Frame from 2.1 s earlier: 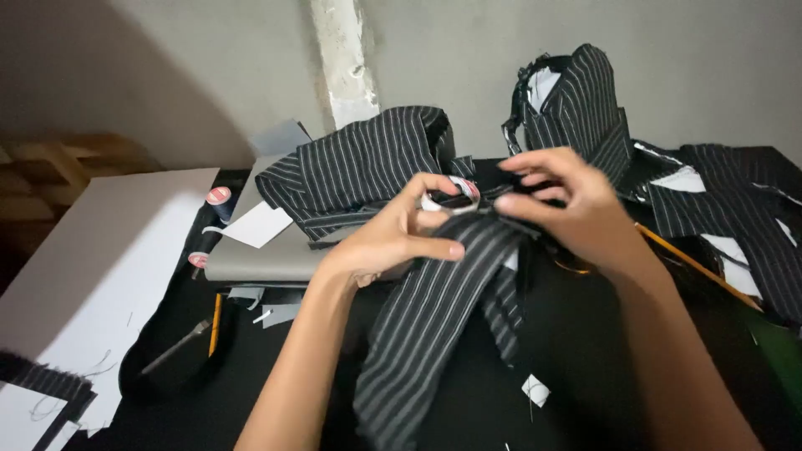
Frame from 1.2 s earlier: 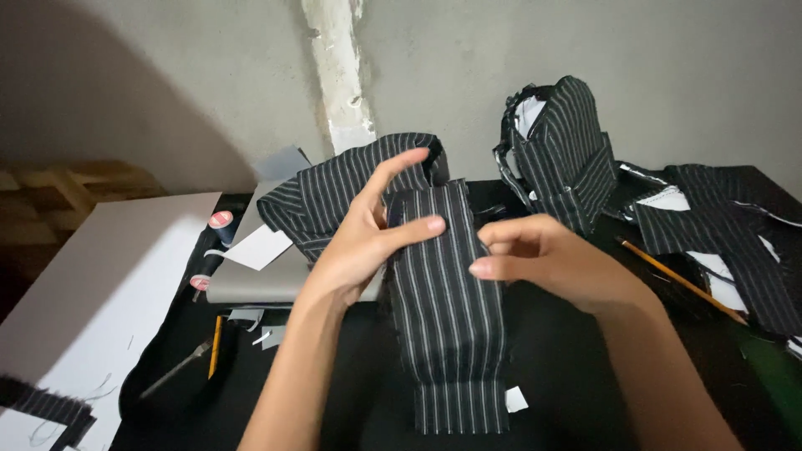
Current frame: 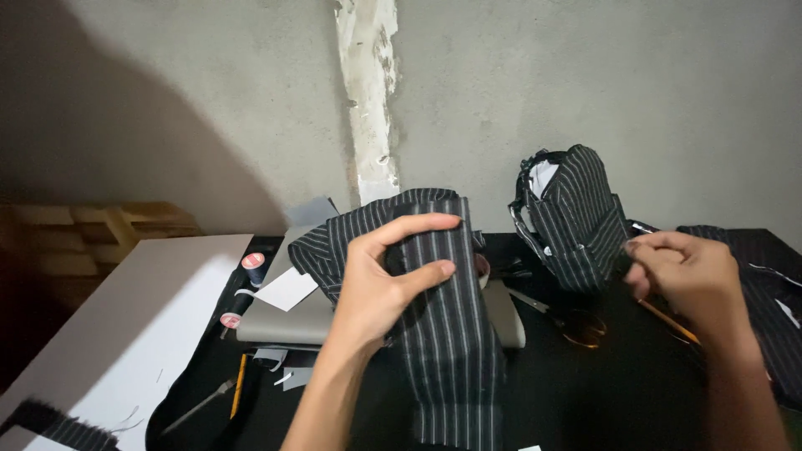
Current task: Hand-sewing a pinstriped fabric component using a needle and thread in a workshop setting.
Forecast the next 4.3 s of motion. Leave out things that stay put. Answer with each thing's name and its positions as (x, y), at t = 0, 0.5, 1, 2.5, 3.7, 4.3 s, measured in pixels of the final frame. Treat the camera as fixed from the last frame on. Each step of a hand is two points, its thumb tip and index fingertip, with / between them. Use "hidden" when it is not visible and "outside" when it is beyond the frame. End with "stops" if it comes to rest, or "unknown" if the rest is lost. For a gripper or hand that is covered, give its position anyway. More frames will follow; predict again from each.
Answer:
long pinstriped fabric strip: (445, 313) (396, 314) (417, 305) (459, 316) (461, 312) (446, 305)
sewing needle with dark thread: (630, 248) hidden hidden (485, 280) (488, 276) (467, 298)
left hand: (455, 268)/(456, 226) (406, 268)/(411, 212) (431, 260)/(441, 226) (472, 260)/(476, 243) (478, 266)/(494, 235) (475, 267)/(481, 229)
right hand: (633, 245)/(626, 253) (757, 246)/(760, 230) unknown

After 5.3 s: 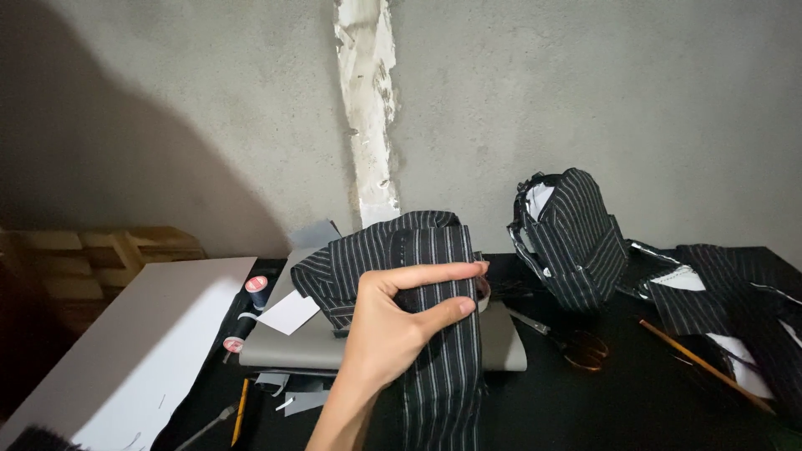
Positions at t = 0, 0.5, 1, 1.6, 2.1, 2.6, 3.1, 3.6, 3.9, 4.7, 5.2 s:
long pinstriped fabric strip: (445, 336) (439, 337) (443, 342) (457, 358) (462, 351) (465, 362) (472, 365) stops
left hand: (473, 300)/(481, 269) (475, 302)/(475, 260) (482, 306)/(483, 268) (500, 325)/(503, 287) (507, 331)/(506, 287) (506, 334)/(514, 291) (514, 335)/(516, 290) stops

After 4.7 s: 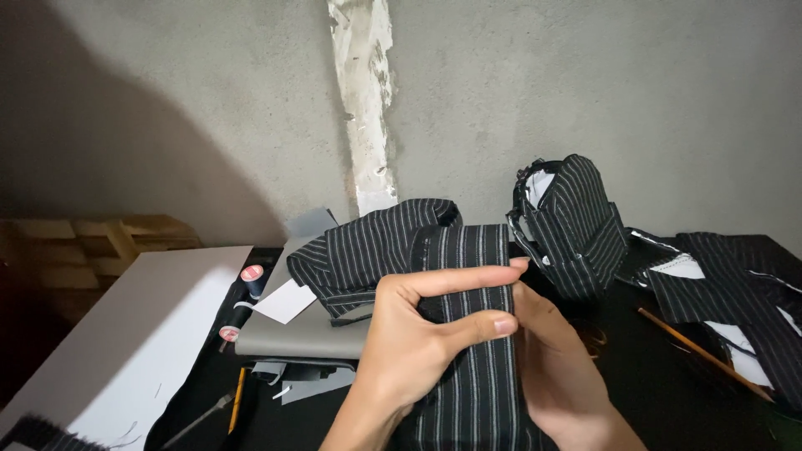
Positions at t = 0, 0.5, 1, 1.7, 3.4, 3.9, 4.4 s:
long pinstriped fabric strip: (476, 351) (474, 353) (474, 351) (476, 342) (427, 328) (417, 340) (441, 345)
left hand: (518, 320)/(519, 275) (518, 324)/(518, 274) (516, 317)/(516, 273) (515, 305)/(511, 264) (451, 278)/(450, 242) (426, 321)/(423, 259) (486, 320)/(482, 264)
right hand: (514, 284)/(473, 274) (517, 280)/(466, 276) (515, 283)/(476, 286) (521, 270)/(488, 253) unknown

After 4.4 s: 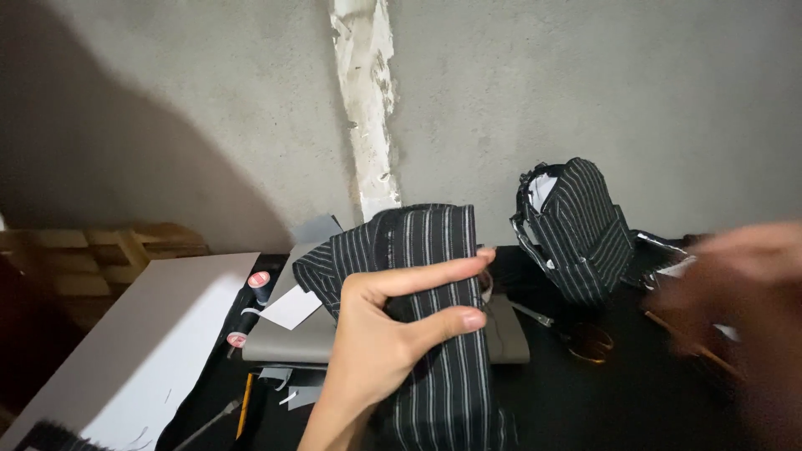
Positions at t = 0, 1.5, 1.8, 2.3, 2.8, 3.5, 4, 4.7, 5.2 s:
long pinstriped fabric strip: (445, 341) (454, 352) (430, 347) (433, 351) (432, 345) (454, 350) (450, 349) (455, 355) (454, 347)
sewing needle with dark thread: hidden (557, 322) (586, 302) (586, 253) (642, 248) (506, 318) (471, 360) (473, 364) (491, 348)
left hand: (487, 316)/(484, 262) (498, 332)/(503, 276) (475, 319)/(475, 266) (478, 322)/(482, 271) (472, 312)/(476, 263) (493, 322)/(497, 266) (484, 312)/(485, 258) (491, 316)/(491, 270) (484, 307)/(486, 268)
right hand: (646, 296)/(666, 307) (563, 318)/(552, 327) (606, 292)/(590, 314) (601, 251)/(583, 242) (641, 266)/(638, 233) (522, 337)/(525, 377) (481, 371)/(486, 401) (480, 380)/(513, 410) (496, 359)/(530, 388)

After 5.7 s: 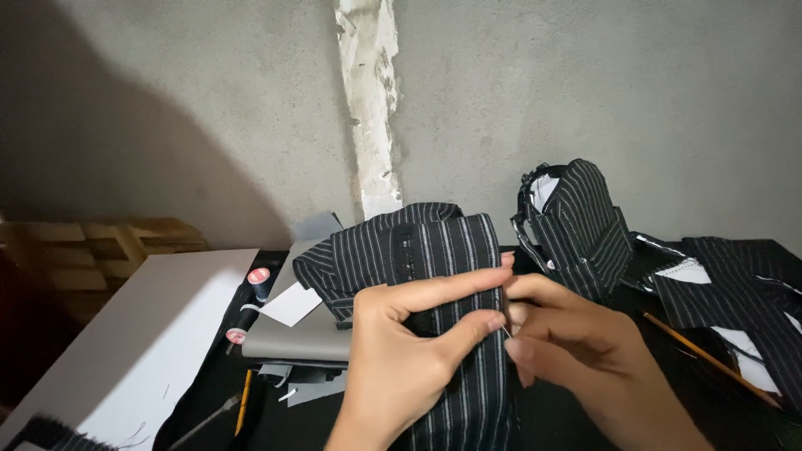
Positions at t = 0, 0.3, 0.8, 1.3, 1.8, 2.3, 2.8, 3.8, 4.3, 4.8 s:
long pinstriped fabric strip: (474, 348) (478, 350) (479, 338) (480, 294) (469, 327) (478, 329) (413, 315) (484, 348) (492, 351) (499, 358)
sewing needle with dark thread: (508, 332) (507, 317) (508, 311) (505, 305) (501, 299) (503, 305) (519, 341) (525, 304) (553, 264) (546, 267)
left hand: (504, 311)/(511, 270) (510, 316)/(516, 271) (501, 308)/(516, 280) (512, 307)/(536, 283) (491, 295)/(507, 266) (501, 302)/(519, 276) (431, 260)/(428, 222) (517, 318)/(530, 290) (526, 318)/(533, 288) (531, 318)/(543, 294)
right hand: (513, 340)/(521, 386) (516, 333)/(529, 382) (514, 324)/(533, 375) (520, 313)/(541, 366) (514, 310)/(499, 354) (512, 312)/(496, 330) (533, 334)/(525, 348) (521, 299)/(494, 299) (570, 248)/(543, 262) (549, 269)/(539, 279)

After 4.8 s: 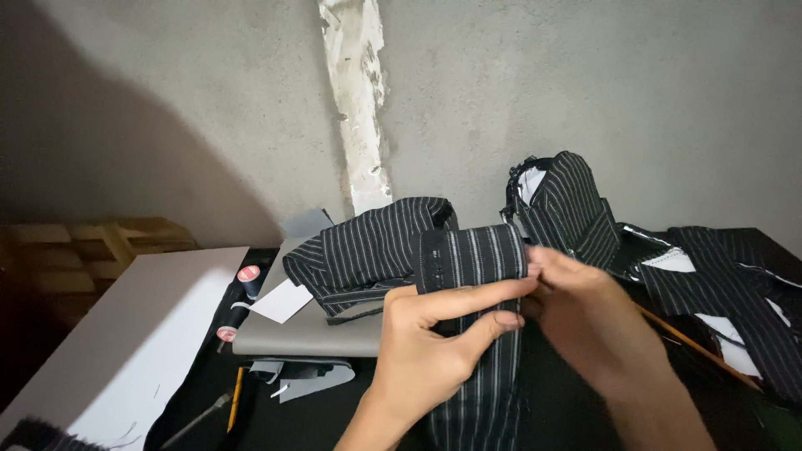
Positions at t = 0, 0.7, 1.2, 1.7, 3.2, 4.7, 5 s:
long pinstriped fabric strip: (482, 348) (466, 337) (462, 333) (463, 331) (464, 337) stops
sewing needle with dark thread: (531, 258) hidden hidden (596, 231) (505, 283) stops
left hand: (513, 308)/(525, 285) (499, 300)/(501, 261) (493, 296)/(487, 251) (495, 296)/(488, 245) (498, 309)/(499, 254) (496, 309)/(504, 268) (497, 310)/(505, 270)
right hand: (534, 260)/(524, 271) (769, 234)/(774, 242) (740, 274)/(734, 276) (598, 237)/(594, 218) (507, 277)/(500, 303) (506, 277)/(507, 304) (508, 279)/(510, 305)

